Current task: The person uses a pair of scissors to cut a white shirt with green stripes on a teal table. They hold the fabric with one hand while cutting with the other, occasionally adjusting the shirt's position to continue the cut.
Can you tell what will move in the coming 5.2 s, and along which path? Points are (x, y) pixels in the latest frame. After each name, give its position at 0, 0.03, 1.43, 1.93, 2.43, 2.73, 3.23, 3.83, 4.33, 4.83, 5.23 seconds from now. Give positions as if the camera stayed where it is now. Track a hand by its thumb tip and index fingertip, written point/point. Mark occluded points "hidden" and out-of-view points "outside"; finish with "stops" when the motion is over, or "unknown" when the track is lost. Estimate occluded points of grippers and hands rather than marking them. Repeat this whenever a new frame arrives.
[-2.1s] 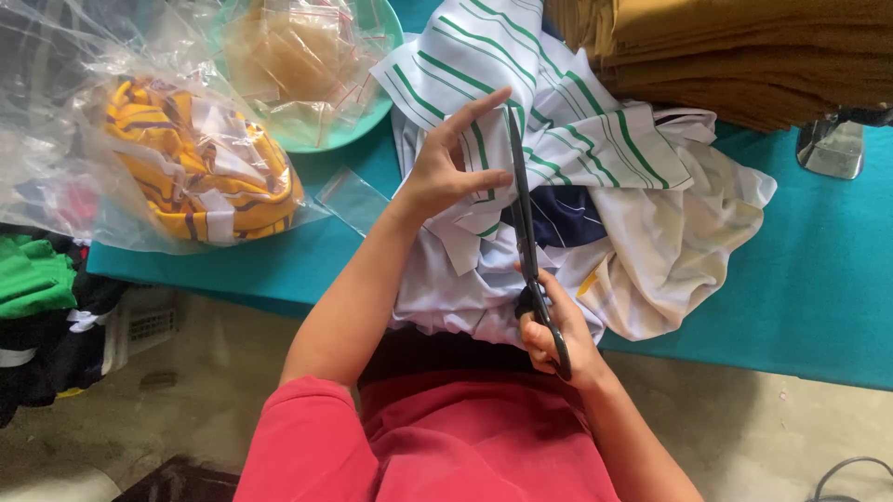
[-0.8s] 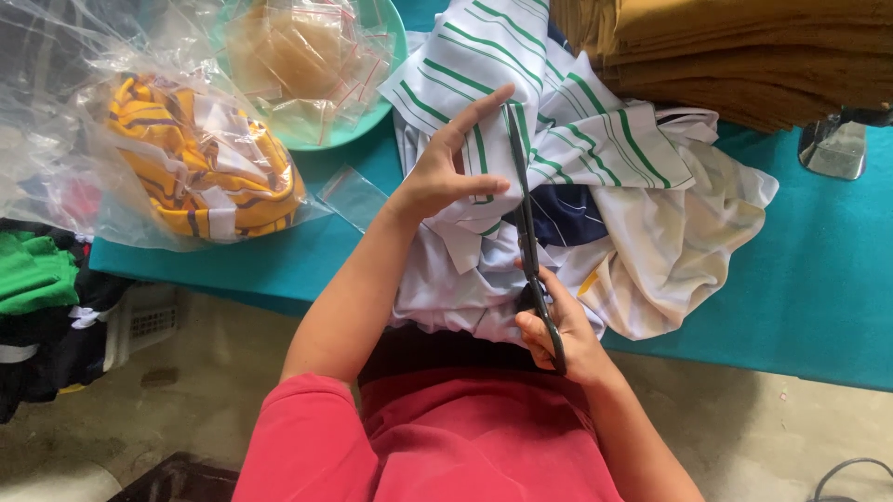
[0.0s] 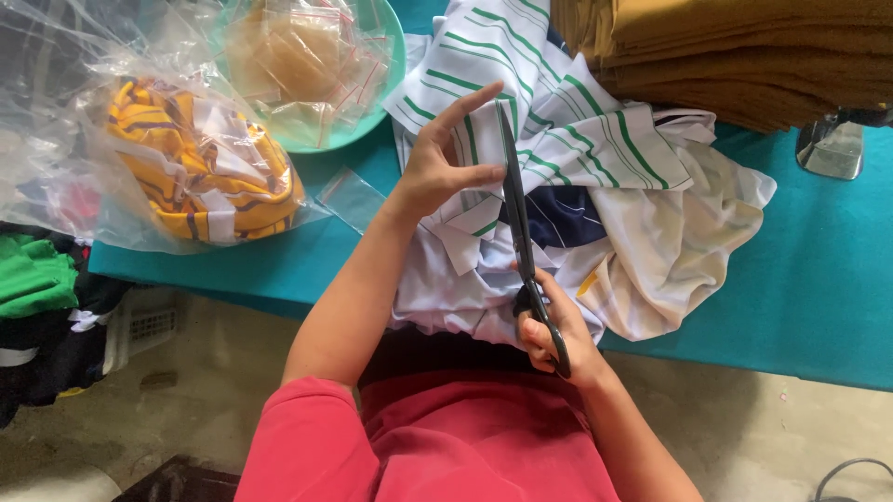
large black scissors: (525, 254) (524, 254) (591, 93) (691, 83) (707, 99) (552, 121) (676, 133) (521, 85) (555, 82) (595, 65) (599, 81)
white fabric with green stripes: (530, 105) (530, 104) (507, 107) (523, 101) (535, 104) (511, 105) (539, 118) (534, 117) (544, 112) (551, 128) (554, 122)
left hand: (506, 173)/(498, 90) (507, 175)/(498, 89) (503, 167)/(510, 106) (473, 140)/(489, 111) (495, 166)/(522, 137) (488, 182)/(515, 174) (490, 167)/(515, 162) (502, 172)/(512, 173) (540, 211)/(563, 142) (515, 190)/(533, 188) (517, 141)/(541, 119)
right hand: (524, 322)/(513, 268) (524, 322)/(513, 267) (574, 165)/(622, 94) (667, 152)/(729, 79) (689, 144)/(746, 113) (572, 174)/(584, 117) (697, 201)/(711, 140) (524, 152)/(556, 95) (578, 149)/(586, 93) (577, 133)/(621, 90) (571, 147)/(618, 100)

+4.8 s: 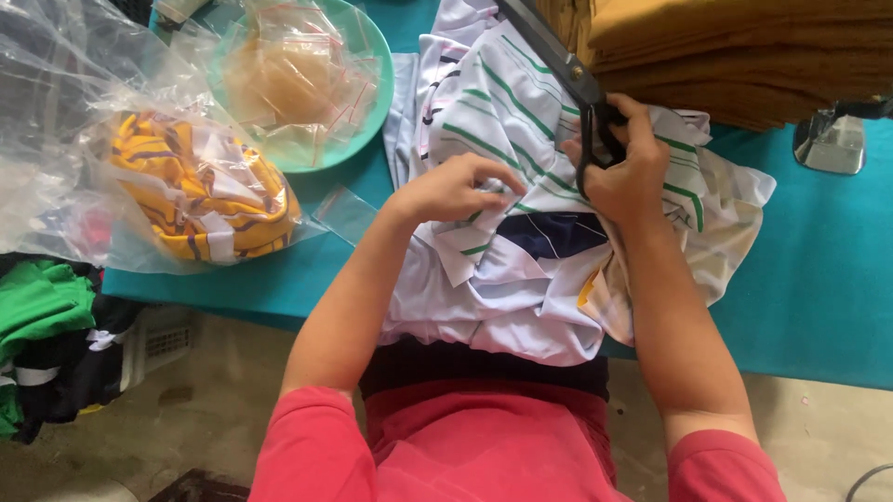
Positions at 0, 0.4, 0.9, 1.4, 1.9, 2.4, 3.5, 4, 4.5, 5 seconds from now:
large black scissors: (576, 77) (581, 91) (608, 67) (535, 103) (587, 78) (579, 87) (574, 299) (539, 288) (530, 270) (529, 270)
left hand: (506, 201)/(524, 198) (505, 154)/(527, 131) (473, 116)/(472, 103) (474, 183)/(501, 160) (463, 172)/(497, 140) (463, 157)/(498, 127) (496, 161)/(485, 96) (498, 175)/(486, 104) (509, 196)/(496, 110) (511, 195)/(495, 106)
right hand: (563, 143)/(603, 99) (557, 157)/(601, 109) (576, 124)/(629, 88) (544, 161)/(570, 117) (561, 143)/(606, 103) (555, 150)/(598, 107) (598, 377)/(571, 303) (551, 354)/(536, 299) (530, 339)/(523, 279) (522, 334)/(518, 282)

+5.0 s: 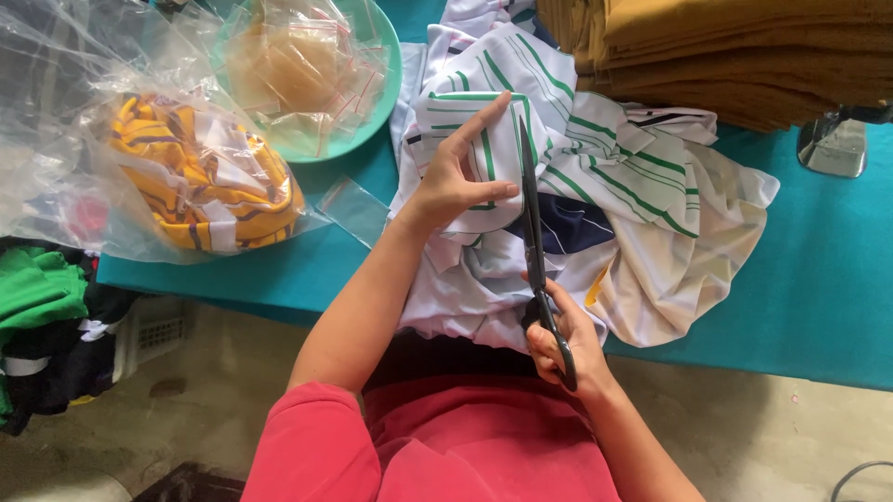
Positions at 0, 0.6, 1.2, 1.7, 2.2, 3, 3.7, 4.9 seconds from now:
left hand: (521, 189)/(507, 99) (510, 148)/(506, 96) (519, 177)/(502, 93) (521, 182)/(504, 96) (523, 184)/(508, 99) (518, 184)/(505, 97) (519, 188)/(505, 99) (508, 170)/(497, 96)

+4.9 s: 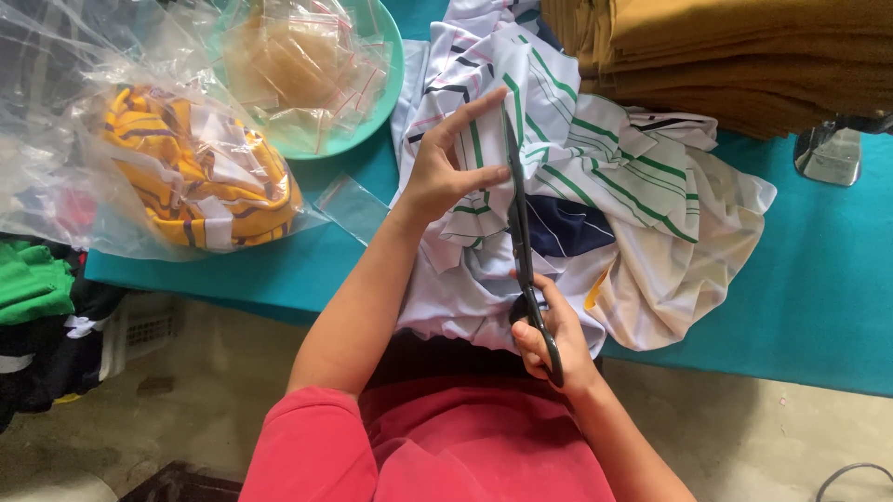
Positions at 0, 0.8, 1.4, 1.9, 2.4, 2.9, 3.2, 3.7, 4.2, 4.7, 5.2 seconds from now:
left hand: (512, 172)/(503, 96) (514, 179)/(497, 90) (503, 153)/(494, 89) (507, 173)/(499, 95) (512, 177)/(499, 93) (498, 154)/(496, 98) (507, 174)/(492, 90) (511, 178)/(486, 77) (512, 175)/(491, 82) (503, 152)/(484, 80) (507, 166)/(493, 83)
right hand: (514, 326)/(511, 276) (509, 318)/(507, 273) (506, 318)/(509, 271) (509, 323)/(506, 275) (501, 316)/(504, 273) (507, 318)/(504, 273) (509, 319)/(506, 272) (504, 312)/(508, 261) (502, 311)/(510, 264) (511, 320)/(513, 262) (513, 321)/(509, 265)

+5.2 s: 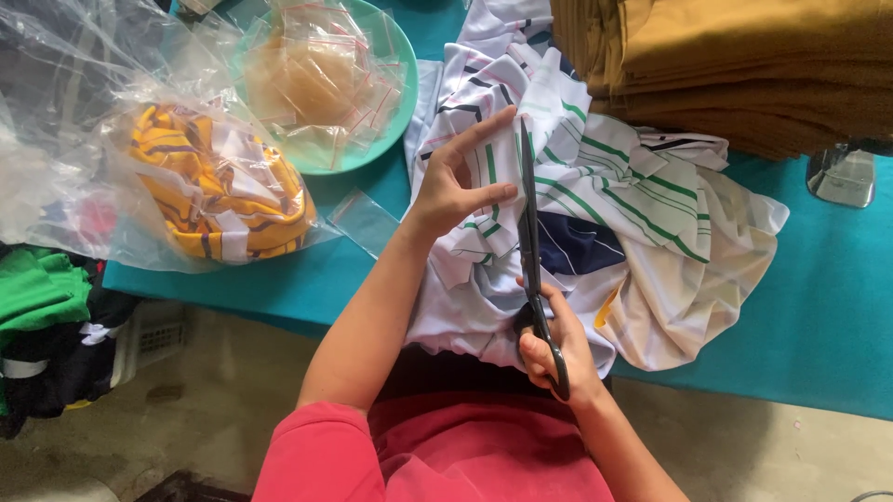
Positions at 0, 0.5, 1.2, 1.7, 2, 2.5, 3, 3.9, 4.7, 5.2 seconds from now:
large black scissors: (532, 273) (532, 272) (535, 264) (533, 263) (533, 261) (534, 257) (541, 247) (638, 183) (653, 195) (665, 193)
white fabric with green stripes: (575, 173) (577, 175) (578, 174) (577, 175) (579, 176) (580, 174) (583, 172) (594, 195) stops
white fabric strip with a green line: hidden hidden (499, 175) (502, 172) (503, 173) (505, 173) (504, 178) (489, 189) (501, 204) (487, 199)
left hand: (520, 185)/(506, 104) (516, 172)/(511, 118) (500, 167)/(505, 148) (493, 163)/(501, 141) (495, 165)/(507, 139) (500, 168)/(513, 145) (503, 174)/(517, 157) (487, 141)/(483, 147) (505, 151)/(491, 177) (490, 147)/(487, 171)
right hand: (523, 338)/(520, 282) (515, 334)/(521, 282) (523, 329)/(524, 271) (519, 330)/(520, 268) (521, 327)/(523, 267) (514, 320)/(521, 265) (523, 307)/(526, 254) (663, 252)/(662, 195) (619, 255)/(664, 213) (611, 246)/(651, 217)

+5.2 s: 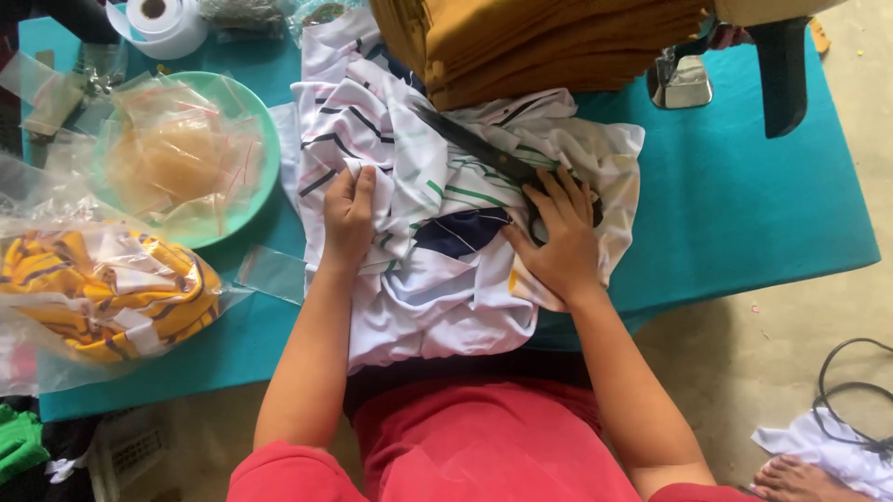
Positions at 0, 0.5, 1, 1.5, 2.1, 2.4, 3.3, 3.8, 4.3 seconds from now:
large black scissors: (509, 166) (520, 182) stops
white fabric strip with a green line: (382, 216) (539, 283) (452, 211) (432, 232) (423, 228) (408, 210) (384, 178) (431, 204) (457, 202)
left hand: (366, 171)/(375, 191) (538, 290)/(518, 291) (443, 112)/(423, 138) (409, 163)/(388, 184) (389, 149)/(378, 181) (352, 120)/(364, 138) (339, 59)/(333, 94) (451, 251)/(442, 260) (442, 241)/(428, 241)
right hand: (503, 222)/(524, 186) (490, 294)/(490, 229) (470, 298)/(464, 300) (396, 105)/(376, 96) (384, 111)/(379, 109) (376, 143)/(387, 88) (404, 248)/(387, 220) (437, 206)/(417, 177) (500, 200)/(481, 174)

